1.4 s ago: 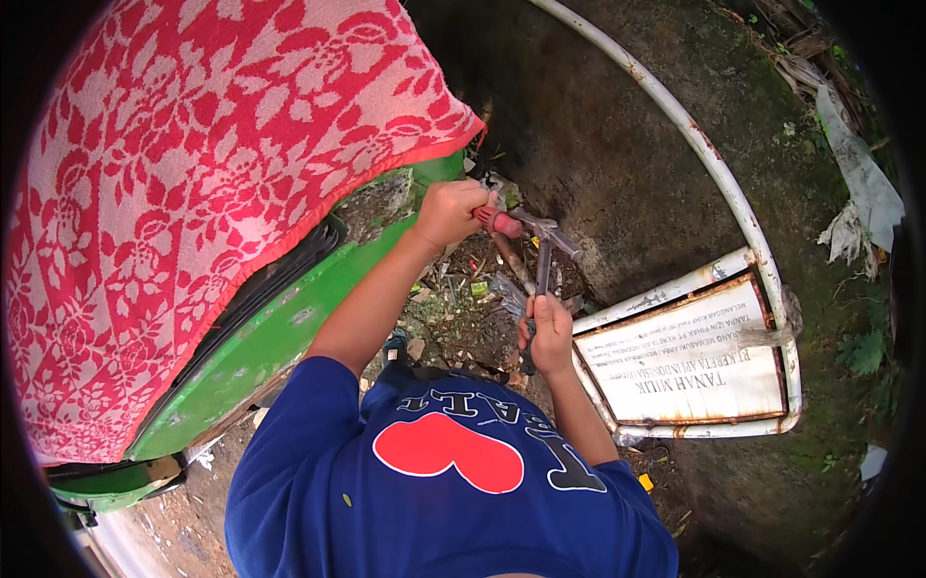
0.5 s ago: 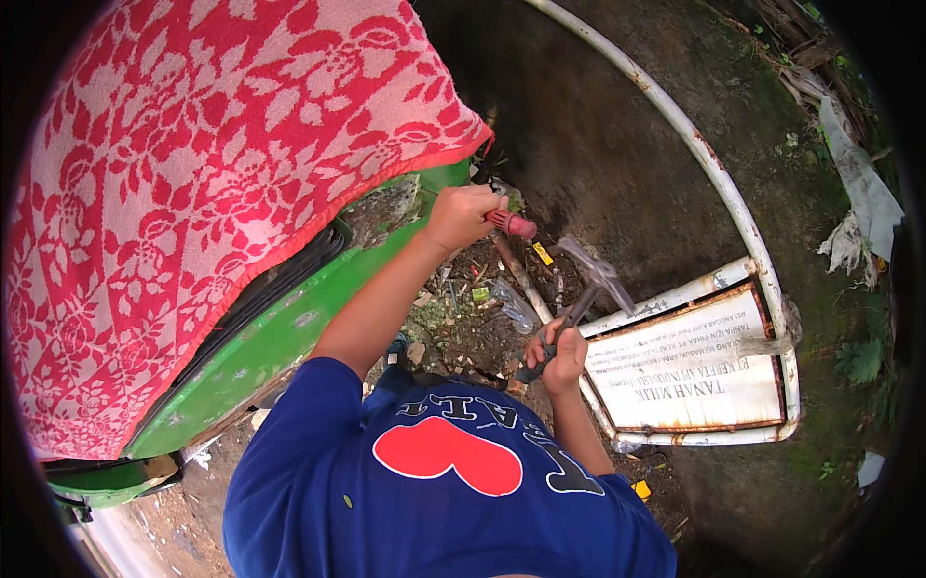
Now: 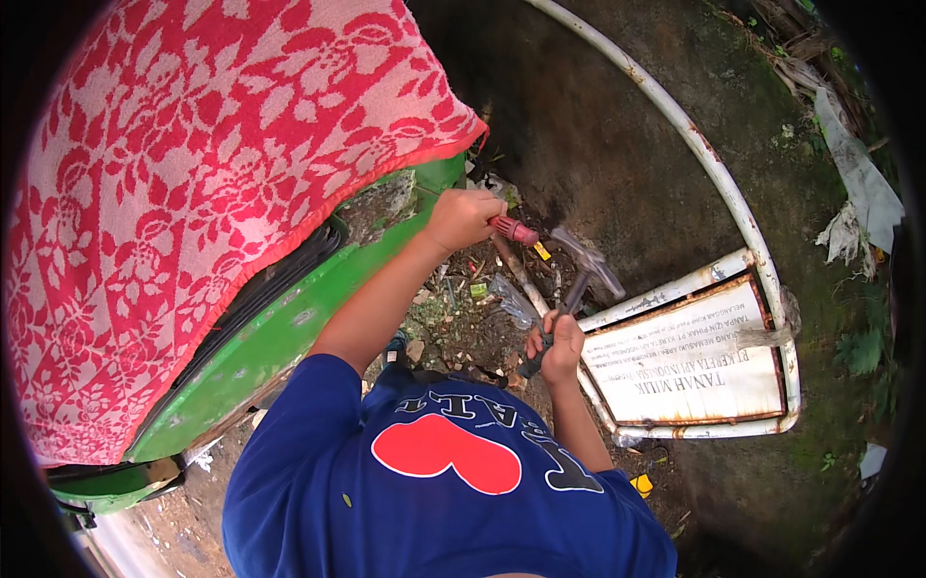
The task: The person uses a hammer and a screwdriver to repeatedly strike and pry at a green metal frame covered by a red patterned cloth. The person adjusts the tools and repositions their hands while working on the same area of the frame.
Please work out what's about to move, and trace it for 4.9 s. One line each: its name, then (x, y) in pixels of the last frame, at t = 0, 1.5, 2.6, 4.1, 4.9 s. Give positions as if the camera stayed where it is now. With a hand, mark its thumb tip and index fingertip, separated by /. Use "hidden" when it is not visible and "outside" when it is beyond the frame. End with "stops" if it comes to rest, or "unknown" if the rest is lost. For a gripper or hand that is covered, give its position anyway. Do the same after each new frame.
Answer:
red-handled screwdriver: (501, 224) (498, 228) (497, 220) (507, 216) (512, 202)
metal hammer with dark grip: (572, 302) (573, 305) (548, 299) (584, 299) (566, 274)
left hand: (502, 215)/(488, 215) (504, 218)/(487, 220) (504, 205)/(480, 212) (502, 213)/(498, 211) (505, 201)/(502, 196)
right hand: (570, 319)/(546, 331) (573, 316)/(550, 337) (563, 317)/(533, 330) (585, 303)/(553, 317) (571, 280)/(544, 302)

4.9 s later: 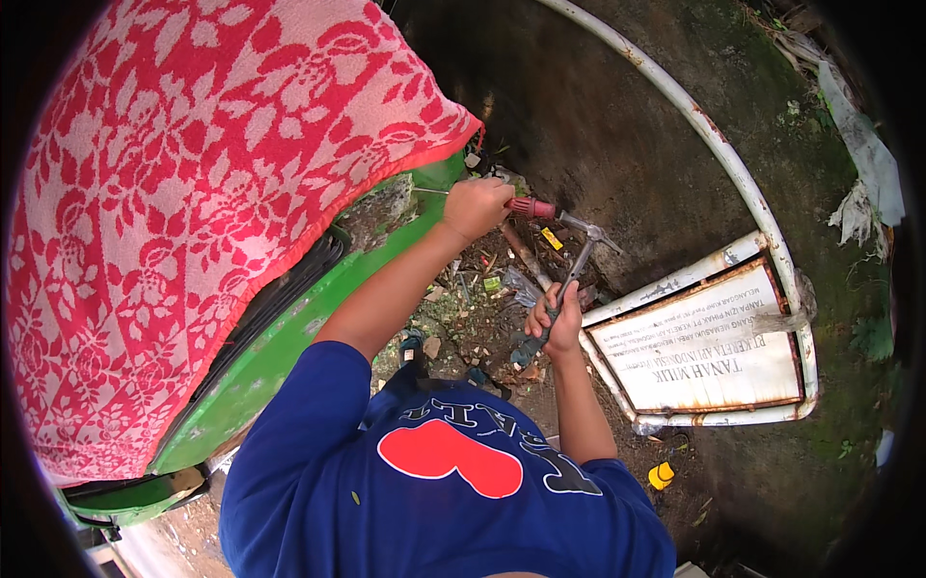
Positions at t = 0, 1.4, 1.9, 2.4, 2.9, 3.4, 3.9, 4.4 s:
red-handled screwdriver: (515, 204) (471, 237) (373, 255) (376, 243) (373, 209) (373, 226) (381, 214) (370, 222)
metal hammer with dark grip: (573, 275) (596, 298) (588, 302) (580, 321) (522, 295) (389, 319) (381, 287) (384, 317)
left hand: (508, 203)/(505, 198) (472, 229)/(476, 222) (404, 233)/(399, 226) (404, 221)/(400, 212) (400, 202)/(395, 196) (401, 211)/(398, 201) (406, 209)/(402, 199) (395, 212)/(392, 200)
right hand: (579, 281)/(552, 304) (605, 304)/(576, 324) (595, 312)/(568, 337) (587, 332)/(562, 356) (515, 333)/(518, 287) (414, 360)/(388, 317) (425, 350)/(395, 306) (414, 365)/(391, 325)

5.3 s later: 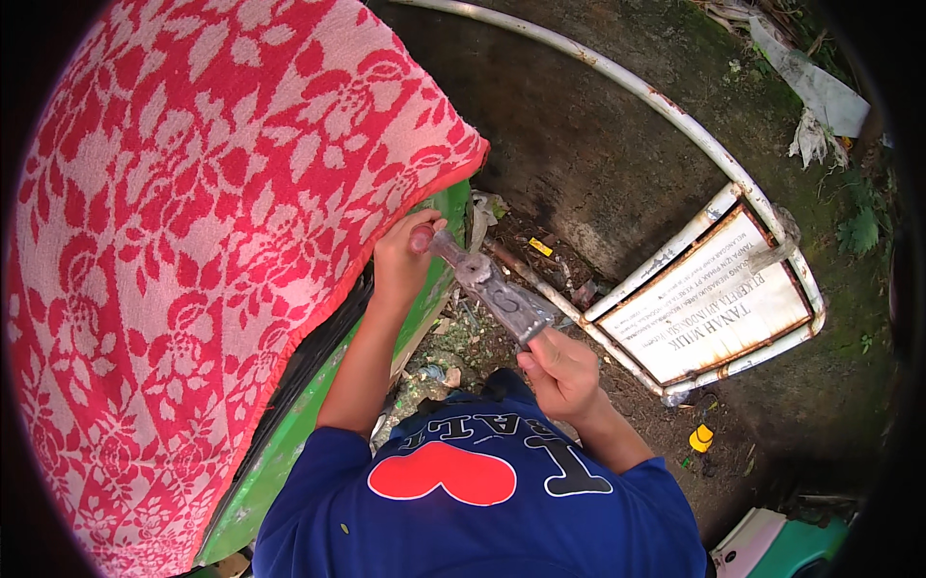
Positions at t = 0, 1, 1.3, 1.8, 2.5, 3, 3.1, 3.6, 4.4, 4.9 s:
red-handled screwdriver: (424, 236) (378, 243) (398, 260) (422, 263) (412, 268) (429, 262) (430, 264) (435, 259) (440, 257) (425, 257)
metal hammer with dark grip: (515, 316) (554, 281) (556, 282) (540, 291) (499, 340) (507, 330) (505, 360) (489, 342) (529, 341) (502, 326)
left hand: (440, 226)/(433, 215) (414, 225)/(409, 219) (423, 237)/(416, 229) (441, 240)/(430, 230) (431, 244)/(425, 235) (444, 244)/(436, 232) (443, 247)/(437, 234) (449, 248)/(444, 232) (448, 242)/(445, 227) (442, 240)/(435, 227)
right hand: (514, 355)/(511, 316) (550, 324)/(553, 274) (560, 321)/(562, 276) (549, 331)/(547, 287) (520, 367)/(510, 335) (523, 367)/(516, 332) (521, 379)/(517, 353) (517, 371)/(505, 343) (526, 365)/(524, 332) (517, 362)/(511, 327)

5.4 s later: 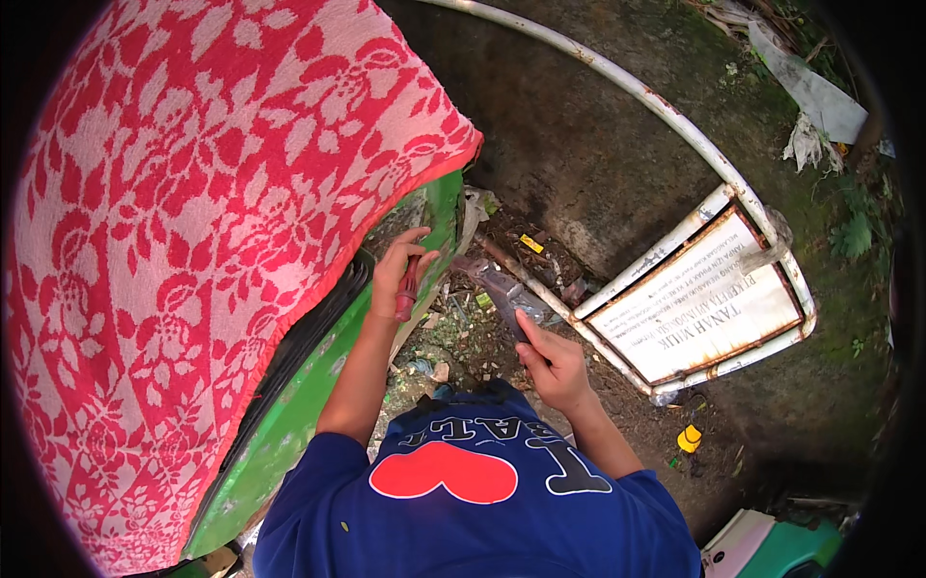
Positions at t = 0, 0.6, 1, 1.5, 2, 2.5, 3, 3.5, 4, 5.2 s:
red-handled screwdriver: (408, 288) (422, 296) (414, 287) (405, 269) (400, 253) (383, 253) (391, 258) (398, 245) (391, 240) (386, 270)
metal hammer with dark grip: (511, 314) (516, 318) (514, 318) (460, 347) (429, 353) (452, 319) (457, 312) (433, 312) (455, 298) (568, 280)
left hand: (434, 254)/(428, 237) (438, 270)/(445, 255) (435, 249)/(439, 243) (430, 237)/(415, 240) (426, 223)/(408, 231) (418, 222)/(398, 228) (423, 224)/(403, 230) (425, 219)/(406, 224) (423, 216)/(405, 222) (411, 245)/(400, 240)
right hand: (518, 350)/(516, 311) (522, 350)/(520, 314) (522, 354)/(519, 316) (502, 368)/(472, 345) (490, 375)/(447, 354) (485, 358)/(466, 323) (485, 350)/(473, 314) (488, 349)/(454, 323) (497, 344)/(475, 309) (571, 316)/(564, 292)

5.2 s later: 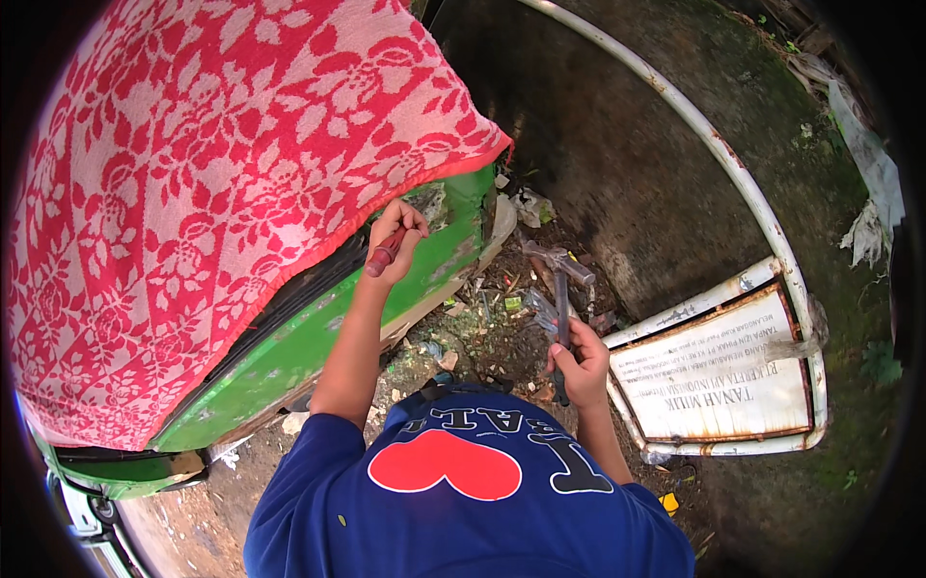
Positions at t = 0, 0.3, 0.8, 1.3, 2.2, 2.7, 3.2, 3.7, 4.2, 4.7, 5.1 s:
red-handled screwdriver: (386, 250) (387, 237) (401, 222) (404, 216) (393, 234) (403, 230) (405, 232) (397, 235) (413, 202) (409, 185) (417, 172)
metal hammer with dark grip: (561, 309) (568, 315) (503, 313) (408, 295) (483, 304) (445, 320) (436, 304) (486, 301) (485, 298) (532, 272) (530, 268)
left hand: (416, 233)/(406, 226) (415, 227)/(409, 217) (425, 217)/(419, 208) (429, 210)/(420, 202) (423, 221)/(411, 215) (431, 219)/(417, 212) (429, 224)/(417, 214) (424, 222)/(412, 214) (434, 205)/(424, 193) (424, 199)/(427, 189) (434, 187)/(432, 181)
right hand: (553, 346)/(554, 320) (558, 352)/(560, 325) (511, 347)/(510, 310) (468, 337)/(435, 296) (494, 343)/(491, 303) (476, 351)/(455, 316) (471, 344)/(449, 308) (495, 338)/(494, 298) (495, 335)/(492, 293) (533, 316)/(538, 273) (533, 313)/(538, 269)

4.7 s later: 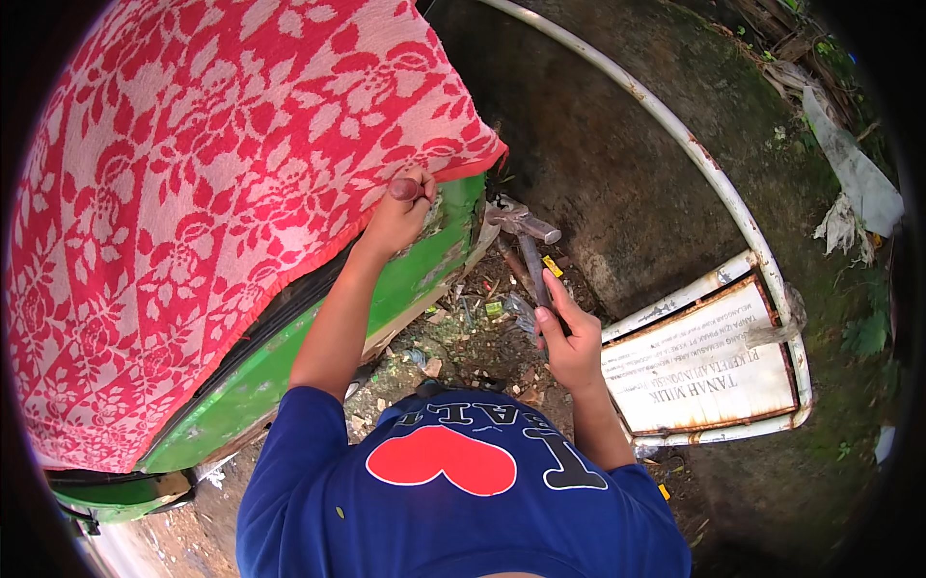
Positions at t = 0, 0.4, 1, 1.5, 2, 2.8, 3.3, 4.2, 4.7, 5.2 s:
red-handled screwdriver: (408, 189) (417, 176) (409, 187) (392, 203) (398, 216) (414, 271) (424, 260) (429, 263) (419, 280) (417, 275)
metal hammer with dark grip: (535, 270) (534, 267) (522, 239) (530, 261) (527, 267) (525, 269) (499, 312) (489, 339) (502, 333) (467, 331)
left hand: (423, 203)/(426, 193) (433, 191)/(432, 185) (426, 204)/(426, 199) (419, 207)/(415, 201) (424, 213)/(422, 208) (432, 254)/(436, 242) (444, 242)/(442, 229) (446, 245)/(445, 232) (437, 253)/(438, 244) (439, 249)/(437, 236)
right hand: (538, 312)/(541, 271) (539, 309)/(541, 267) (530, 281)/(529, 235) (535, 301)/(537, 260) (531, 304)/(533, 264) (531, 308)/(532, 268) (512, 349)/(504, 314) (509, 363)/(498, 335) (514, 363)/(511, 331) (506, 366)/(481, 350)

